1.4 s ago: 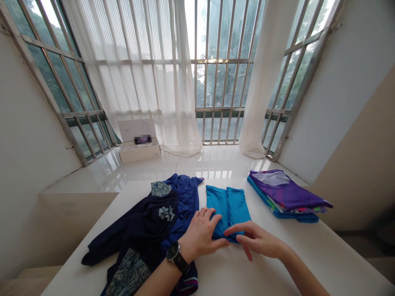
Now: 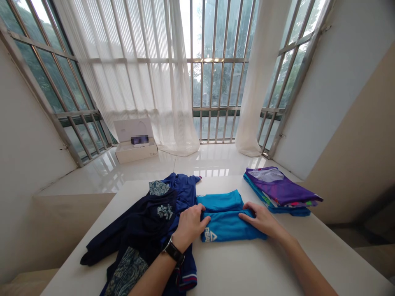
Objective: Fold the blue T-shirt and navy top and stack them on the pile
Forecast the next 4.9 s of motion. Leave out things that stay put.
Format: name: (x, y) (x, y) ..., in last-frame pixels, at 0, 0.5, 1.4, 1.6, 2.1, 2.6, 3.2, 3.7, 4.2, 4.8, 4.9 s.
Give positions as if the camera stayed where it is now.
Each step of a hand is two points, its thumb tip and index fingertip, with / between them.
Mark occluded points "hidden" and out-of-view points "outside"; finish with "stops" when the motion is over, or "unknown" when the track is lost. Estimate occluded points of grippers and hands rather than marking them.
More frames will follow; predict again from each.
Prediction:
left hand: (209, 217)/(205, 212) (209, 218)/(203, 218) (202, 213)/(200, 216) (208, 220)/(203, 213) (207, 224)/(201, 215) (204, 215)/(201, 208) (206, 215)/(204, 209) (205, 216)/(206, 208) (205, 209)/(204, 213) (203, 207)/(203, 209) (207, 209)/(208, 206)
right hand: (239, 214)/(243, 213) (239, 217)/(244, 218) (240, 210)/(246, 217) (240, 210)/(249, 218) (240, 210)/(248, 217) (241, 209)/(238, 199) (240, 208)/(239, 208) (242, 208)/(241, 211) stops

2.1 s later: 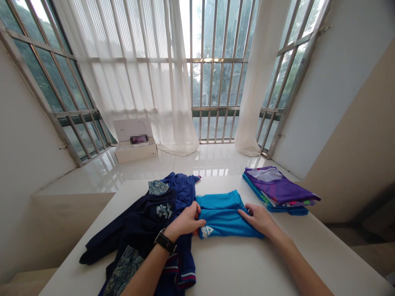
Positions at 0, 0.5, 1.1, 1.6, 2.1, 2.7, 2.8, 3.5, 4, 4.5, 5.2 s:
bright blue T-shirt: (224, 215) (223, 216) (223, 216) (224, 216) (224, 216) (223, 216) (223, 215) (225, 224) (231, 234) stops
left hand: (206, 223)/(200, 214) (203, 215)/(200, 207) (205, 215)/(203, 209) (204, 215)/(205, 207) (204, 209)/(203, 213) (202, 207)/(202, 209) (206, 208)/(207, 205) (216, 221)/(212, 221) (223, 228)/(223, 210) (221, 227)/(217, 208) (218, 228)/(218, 212)
right hand: (238, 209)/(246, 216) (240, 208)/(237, 198) (239, 207)/(237, 207) (241, 207)/(239, 210) (241, 207)/(238, 210) (236, 209)/(238, 210) (236, 210)/(238, 210) (227, 217)/(224, 212) (225, 218)/(228, 225) (226, 215)/(227, 201) (232, 220)/(232, 206)

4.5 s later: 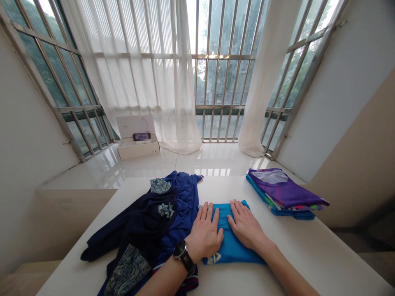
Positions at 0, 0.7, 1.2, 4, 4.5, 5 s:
bright blue T-shirt: (230, 235) (233, 244) (238, 269) (223, 235) (248, 203) (280, 182)
left hand: (224, 229)/(220, 209) (221, 230)/(220, 213) outside/(252, 244) (201, 203)/(210, 201) (203, 206)/(208, 209) (201, 205)/(207, 207)
right hand: (228, 216)/(230, 202) (235, 221)/(235, 207) (247, 237)/(240, 221) (254, 236)/(242, 228) (262, 197)/(253, 190) (295, 188)/(288, 179)

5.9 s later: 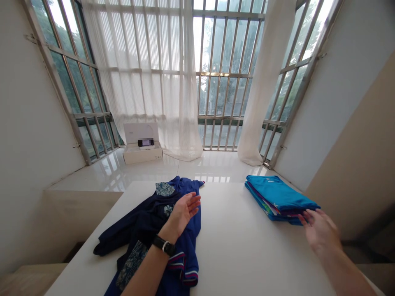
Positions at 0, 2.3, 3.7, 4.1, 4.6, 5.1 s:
navy top with patterned panels: (143, 228) (224, 214) (215, 226) (212, 229) (212, 217) (213, 218)
left hand: (192, 195)/(194, 195) (228, 237)/(225, 216) (207, 235)/(209, 203) (207, 228)/(203, 223) (204, 206)/(201, 205) (203, 205)/(200, 204)

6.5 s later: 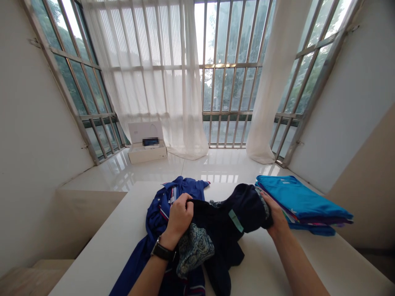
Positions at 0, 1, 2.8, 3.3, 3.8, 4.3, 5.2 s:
navy top with patterned panels: (219, 229) (226, 230) (220, 241) (223, 243) (222, 240) (229, 247) (231, 239)
left hand: (188, 202)/(193, 203) (208, 241)/(201, 206) unknown
right hand: (257, 193)/(256, 187) (264, 192)/(265, 191) (246, 197)/(252, 194) (236, 214)/(235, 211) (248, 203)/(244, 197) (225, 211)/(224, 209) (247, 196)/(242, 202)

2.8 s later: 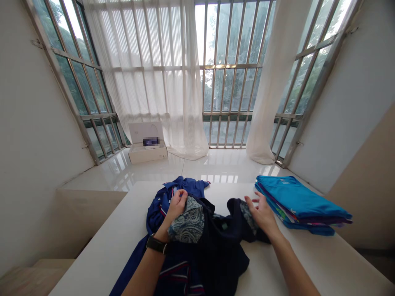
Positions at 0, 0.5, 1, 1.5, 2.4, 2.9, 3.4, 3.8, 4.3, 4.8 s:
navy top with patterned panels: (220, 240) (223, 243) (222, 239) (229, 246) (231, 238) (231, 241) (225, 233) (218, 239) stops
right hand: (247, 197)/(252, 194) (237, 214)/(235, 211) (248, 203)/(244, 197) (225, 211)/(224, 208) (247, 195)/(243, 202) (241, 197)/(230, 192) (238, 200)/(238, 193) (238, 207)/(245, 200) (243, 202)/(247, 207) (246, 197)/(257, 207)

